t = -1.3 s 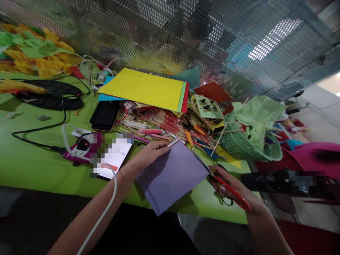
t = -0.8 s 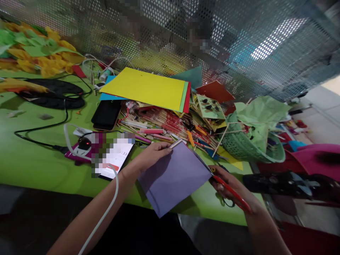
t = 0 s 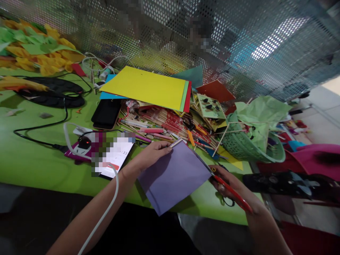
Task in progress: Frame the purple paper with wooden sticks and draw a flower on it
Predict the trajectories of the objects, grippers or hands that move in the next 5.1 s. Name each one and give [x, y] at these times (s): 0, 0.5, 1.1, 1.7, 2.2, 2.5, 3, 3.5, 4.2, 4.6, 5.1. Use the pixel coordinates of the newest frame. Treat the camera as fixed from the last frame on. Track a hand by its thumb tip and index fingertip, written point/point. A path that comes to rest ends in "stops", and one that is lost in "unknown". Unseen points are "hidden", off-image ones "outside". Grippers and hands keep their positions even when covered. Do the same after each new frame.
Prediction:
red-handled scissors: [222, 182] [221, 181] [220, 181] [218, 180] [216, 179] [215, 179] [210, 182] [211, 180] [213, 179] stops

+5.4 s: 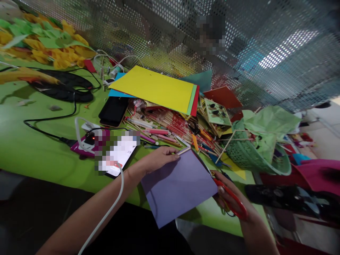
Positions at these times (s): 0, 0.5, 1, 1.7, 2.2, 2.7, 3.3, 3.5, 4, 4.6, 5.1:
purple paper with stick edging: [178, 186] [178, 184] [180, 187] [182, 184] [177, 177] [179, 178] [179, 178] [176, 176] [167, 189] [165, 192] [169, 195]
red-handled scissors: [221, 186] [216, 148] [214, 129] [226, 140] stops
thin wooden stick: hidden hidden hidden [217, 140] [208, 150] [204, 152] [214, 145] [220, 148] [211, 152] [184, 157] [185, 159]
left hand: [180, 157]/[180, 160] [180, 155]/[179, 159] [183, 157]/[181, 160] [181, 156]/[179, 156] [179, 148]/[177, 147] [178, 150]/[177, 150] [178, 148]/[176, 145] [176, 147]/[173, 144] [179, 158]/[180, 157] [170, 161]/[177, 153] [165, 162]/[168, 150]
right hand: [217, 186]/[206, 173] [212, 151]/[211, 139] [213, 138]/[212, 128] [222, 144]/[220, 137] [214, 150]/[205, 150] [202, 160]/[201, 159] [222, 150]/[218, 149] [229, 153]/[227, 151] [219, 159]/[216, 157] [191, 161]/[188, 161] [195, 164]/[193, 165]

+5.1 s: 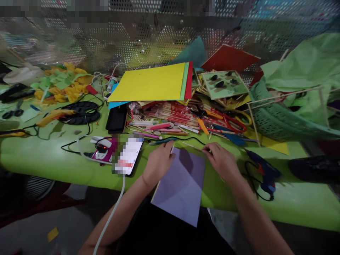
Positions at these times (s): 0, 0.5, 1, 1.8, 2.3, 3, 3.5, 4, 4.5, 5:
purple paper with stick edging: [181, 184] [182, 185] [182, 186] [182, 184] [181, 183] [180, 182] [179, 191] [179, 195] [180, 202] [193, 167]
thin wooden stick: [193, 147] [184, 152] [183, 152] [189, 152] [190, 152] [201, 146] [198, 147] [198, 147] [198, 147] hidden
left hand: [172, 154]/[173, 142] [170, 160]/[172, 154] [170, 160]/[173, 153] [169, 159]/[176, 150] [167, 159]/[175, 149] [166, 156]/[167, 150] [161, 165]/[163, 161] [153, 211]/[152, 209] [172, 172]/[172, 170] [189, 143]/[187, 138]
right hand: [205, 150]/[204, 151] [196, 154]/[196, 156] [194, 155]/[196, 157] [202, 152]/[200, 151] [205, 157]/[204, 159] [210, 152]/[208, 150] [193, 165]/[194, 161] [193, 174]/[189, 165] [192, 177]/[186, 169] [292, 178]/[289, 177]

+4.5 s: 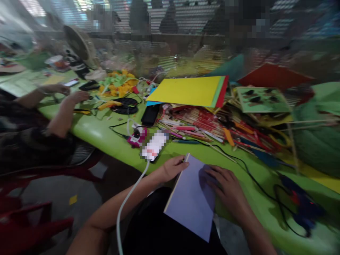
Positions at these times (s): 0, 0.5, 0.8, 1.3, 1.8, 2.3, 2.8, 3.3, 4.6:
purple paper with stick edging: [192, 196] [212, 167] [207, 166] [208, 166] [209, 162] stops
blue hot glue gun: [303, 201] [303, 201] [300, 194] outside [292, 173] [232, 152] [228, 150] [228, 150] [231, 152]
left hand: [191, 166]/[189, 166] [212, 144]/[209, 141] [203, 141]/[200, 140] [203, 142]/[200, 140] [201, 139]/[202, 136] [202, 139]/[205, 136] stops
right hand: [208, 179]/[202, 171] [337, 213]/[335, 214] [295, 195]/[315, 205] [337, 207]/[334, 208] [283, 181]/[268, 176] [225, 158]/[220, 161] [221, 156]/[219, 159] [220, 156]/[219, 159] [223, 157]/[223, 163]

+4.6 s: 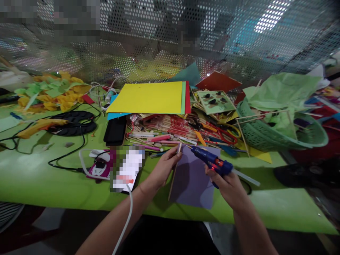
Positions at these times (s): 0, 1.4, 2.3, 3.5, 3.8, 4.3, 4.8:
purple paper with stick edging: [193, 176] [195, 177] [184, 186] [183, 195] [182, 191] [189, 190] [196, 180]
blue hot glue gun: [212, 161] [216, 162] [224, 165] [226, 171] [230, 172] [226, 171] [216, 164]
left hand: [184, 154]/[184, 146] [185, 153]/[185, 147] [183, 157]/[185, 149] [172, 165]/[171, 164] [169, 162]/[170, 164] [179, 164]/[179, 160] [179, 161]/[177, 155]
right hand: [207, 168]/[206, 171] [211, 169]/[209, 170] [218, 170]/[215, 176] [222, 177]/[216, 180] [225, 178]/[219, 181] [222, 177]/[216, 180] [212, 171]/[210, 177]

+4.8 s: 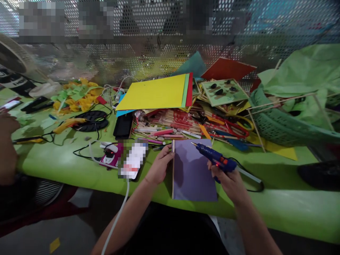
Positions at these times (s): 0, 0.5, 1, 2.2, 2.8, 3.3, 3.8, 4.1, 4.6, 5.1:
blue hot glue gun: [216, 157] [214, 157] [215, 159] [217, 159] [220, 159] [221, 159] [221, 160] [220, 160] [225, 160] [224, 161]
right hand: [211, 164]/[210, 170] [208, 166]/[207, 167] [209, 167]/[209, 169] [210, 166]/[210, 169] [213, 166]/[212, 168] [213, 166]/[213, 169] [214, 166]/[214, 169] [213, 167]/[213, 170] [219, 166]/[217, 170] [217, 167]/[212, 169]

